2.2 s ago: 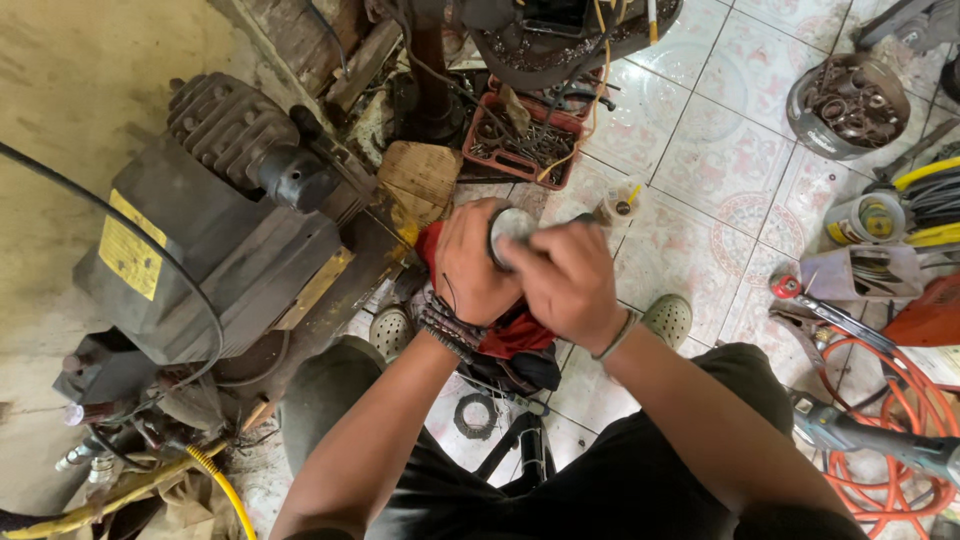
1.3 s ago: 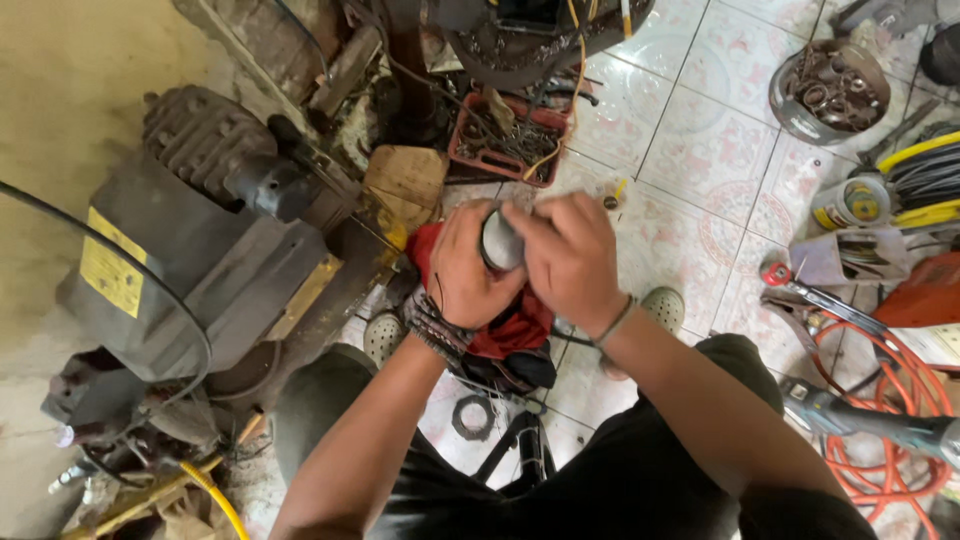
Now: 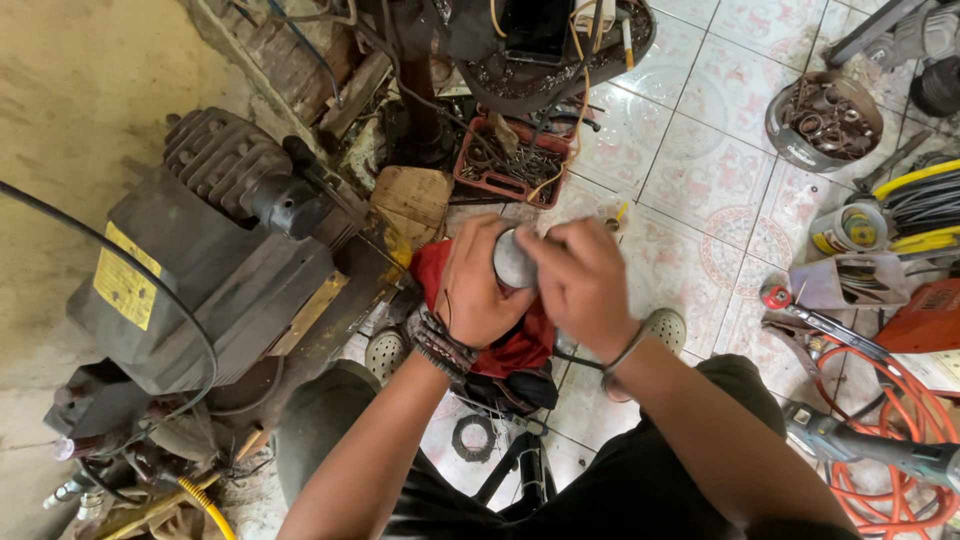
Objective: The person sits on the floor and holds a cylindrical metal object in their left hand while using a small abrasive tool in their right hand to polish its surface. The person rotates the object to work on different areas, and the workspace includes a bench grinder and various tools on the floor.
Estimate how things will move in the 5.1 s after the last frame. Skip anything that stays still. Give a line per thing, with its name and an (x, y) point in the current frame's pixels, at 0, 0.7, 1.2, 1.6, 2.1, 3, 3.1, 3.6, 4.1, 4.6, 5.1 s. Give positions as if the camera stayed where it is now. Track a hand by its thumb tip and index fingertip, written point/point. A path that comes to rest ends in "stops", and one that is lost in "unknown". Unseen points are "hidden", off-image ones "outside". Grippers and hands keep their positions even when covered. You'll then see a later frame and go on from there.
small abrasive tool: (534, 241) (523, 256) (534, 246) (519, 260) (519, 245) (546, 241) (532, 240) (513, 273) (521, 269) (518, 275) (555, 221)
left hand: (533, 275)/(515, 227) (533, 278)/(517, 233) (545, 263)/(525, 238) (529, 271)/(511, 239) (519, 260)/(510, 240) (540, 256)/(507, 217) (537, 266)/(510, 226) (516, 256)/(502, 226) (522, 276)/(503, 238) (524, 275)/(509, 245) (545, 274)/(507, 218)
right hand: (545, 246)/(521, 233) (533, 262)/(512, 251) (550, 249)/(523, 234) (529, 268)/(503, 254) (527, 252)/(506, 236) (557, 244)/(537, 222) (546, 248)/(523, 227) (518, 281)/(488, 271) (524, 276)/(498, 265) (523, 290)/(497, 273) (561, 223)/(542, 205)

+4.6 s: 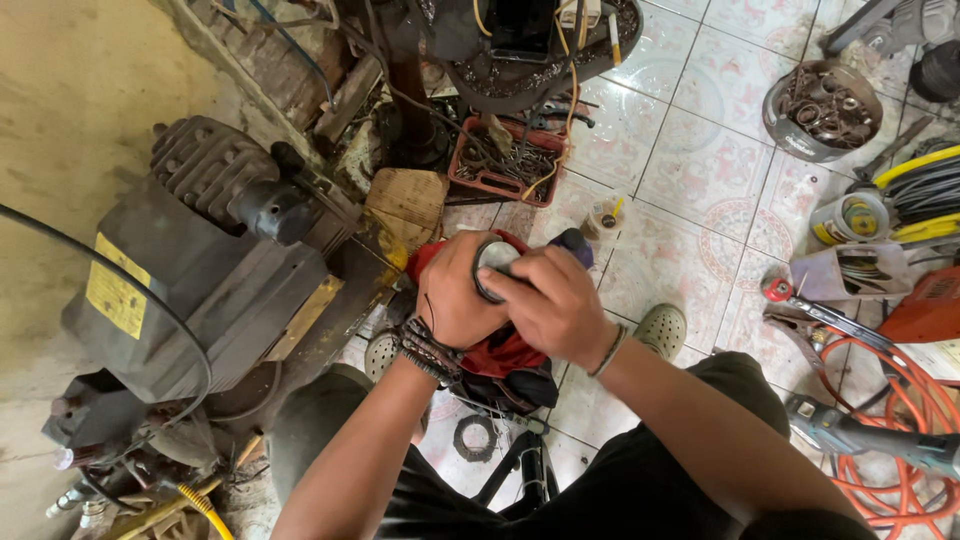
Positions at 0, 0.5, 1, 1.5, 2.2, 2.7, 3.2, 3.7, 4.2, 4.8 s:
small abrasive tool: (504, 274) (541, 220) (496, 270) (513, 249) (505, 265) (508, 263) (510, 262) (522, 245) (504, 245) (511, 240)
left hand: (513, 275)/(497, 244) (534, 273)/(493, 217) (515, 273)/(496, 229) (524, 280)/(505, 230) (514, 272)/(494, 222) (516, 276)/(498, 224) (522, 295)/(510, 242) (522, 282)/(494, 232) (524, 268)/(500, 227) (522, 268)/(496, 227)
right hand: (510, 290)/(484, 273) (548, 221)/(528, 204) (504, 280)/(481, 270) (523, 262)/(504, 246) (513, 278)/(493, 265) (520, 269)/(492, 260) (520, 270)/(498, 260) (541, 237)/(511, 229) (514, 247)/(497, 239) (525, 242)/(503, 232)

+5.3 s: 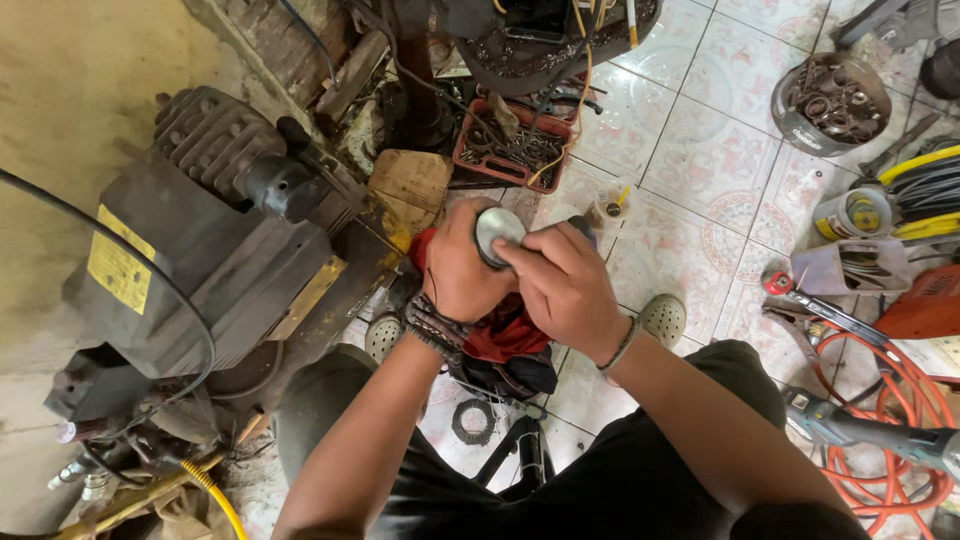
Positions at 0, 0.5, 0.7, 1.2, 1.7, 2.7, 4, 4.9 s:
small abrasive tool: (509, 246) (519, 230) (523, 228) (512, 254) (543, 213) (510, 253) (512, 246) (524, 217)
left hand: (521, 253)/(495, 204) (537, 261)/(518, 216) (529, 252)/(515, 216) (518, 252)/(500, 206) (518, 241)/(479, 193) (513, 254)/(496, 210) (525, 255)/(511, 214) (522, 256)/(514, 211)
right hand: (523, 256)/(497, 247) (534, 243)/(505, 229) (545, 237)/(513, 220) (523, 260)/(499, 252) (561, 216)/(532, 200) (517, 265)/(493, 253) (525, 254)/(490, 244) (538, 226)/(514, 209)

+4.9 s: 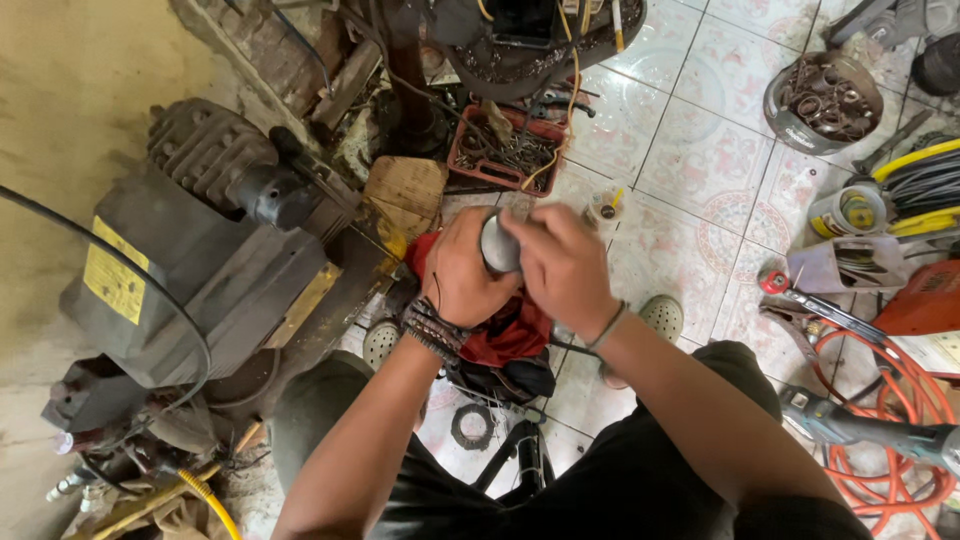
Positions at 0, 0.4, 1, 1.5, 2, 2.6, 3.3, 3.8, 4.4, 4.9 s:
small abrasive tool: (513, 222) (508, 237) (507, 246) (513, 222) (512, 243) (501, 253) (511, 220) (492, 268) (504, 251) (515, 212)
left hand: (513, 261)/(503, 217) (508, 259)/(500, 218) (517, 256)/(501, 220) (516, 260)/(503, 219) (527, 262)/(508, 224) (506, 250)/(492, 215) (508, 254)/(488, 212) (498, 246)/(478, 200) (512, 254)/(496, 210) (513, 258)/(496, 208)
right hand: (527, 231)/(503, 214) (523, 250)/(495, 237) (511, 256)/(492, 244) (531, 225)/(509, 213) (522, 247)/(498, 238) (512, 266)/(488, 253) (526, 231)/(499, 216) (496, 274)/(472, 269) (508, 264)/(490, 251) (528, 224)/(505, 208)

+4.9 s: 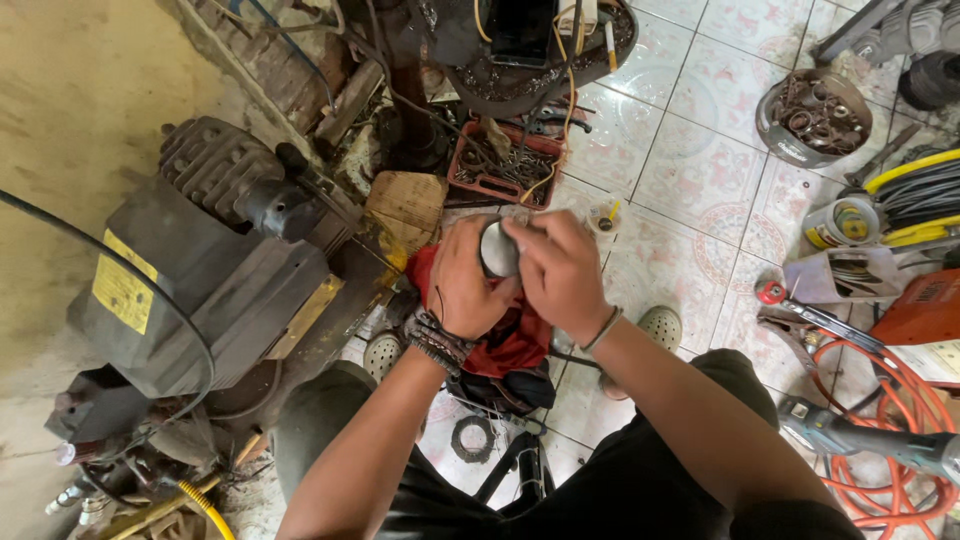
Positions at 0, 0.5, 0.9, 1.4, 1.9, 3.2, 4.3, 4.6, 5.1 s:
small abrasive tool: (514, 225) (505, 260) (513, 229) (506, 249) (522, 235) (513, 236) (503, 255) (508, 246) (515, 231)
left hand: (513, 270)/(496, 222) (509, 270)/(498, 225) (508, 274)/(496, 225) (512, 276)/(501, 229) (532, 280)/(503, 245) (516, 273)/(500, 230) (515, 264)/(502, 235) (523, 269)/(500, 230) (520, 271)/(498, 227)
right hand: (527, 237)/(505, 222) (514, 266)/(492, 260) (528, 237)/(504, 221) (513, 254)/(494, 250) (527, 234)/(508, 222) (523, 236)/(506, 225) (516, 266)/(497, 257) (525, 254)/(499, 242) (527, 232)/(506, 220)

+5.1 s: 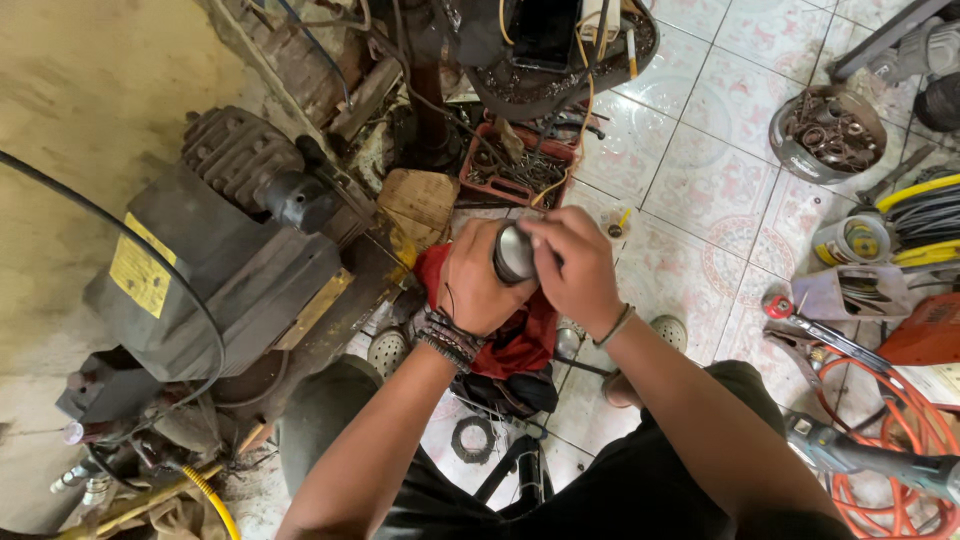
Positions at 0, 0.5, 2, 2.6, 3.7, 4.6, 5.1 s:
small abrasive tool: (530, 231) (516, 249) (523, 231) (522, 241) (526, 249) (556, 226) (525, 249)
right hand: (541, 232)/(521, 220) (530, 255)/(507, 247) (536, 241)/(518, 225) (532, 253)/(517, 236) (531, 256)/(519, 244) (564, 227)/(549, 209) (526, 260)/(513, 249)

